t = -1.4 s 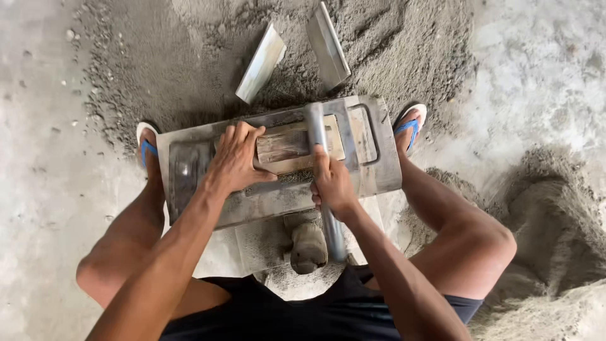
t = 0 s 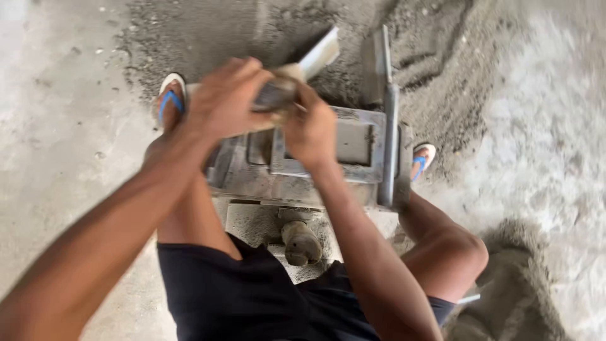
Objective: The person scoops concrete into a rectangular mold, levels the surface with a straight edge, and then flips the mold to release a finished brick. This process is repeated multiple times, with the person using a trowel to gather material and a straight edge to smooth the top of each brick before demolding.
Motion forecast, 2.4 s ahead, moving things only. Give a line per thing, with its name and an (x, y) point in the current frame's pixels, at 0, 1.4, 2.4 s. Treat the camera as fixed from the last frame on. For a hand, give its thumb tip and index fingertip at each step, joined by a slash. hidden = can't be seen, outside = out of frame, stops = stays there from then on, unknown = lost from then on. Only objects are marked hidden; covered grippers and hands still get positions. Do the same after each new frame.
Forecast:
wooden press block: (276, 95) (224, 132) hidden
rectangular brick mold frame: (329, 144) (327, 147) (405, 164)
metal scoop trowel: (467, 299) hidden (453, 301)
left hand: (278, 126)/(268, 87) (342, 150)/(354, 132) (534, 254)/(513, 237)
right hand: (291, 115)/(286, 88) (358, 129)/(361, 108) (502, 274)/(512, 286)

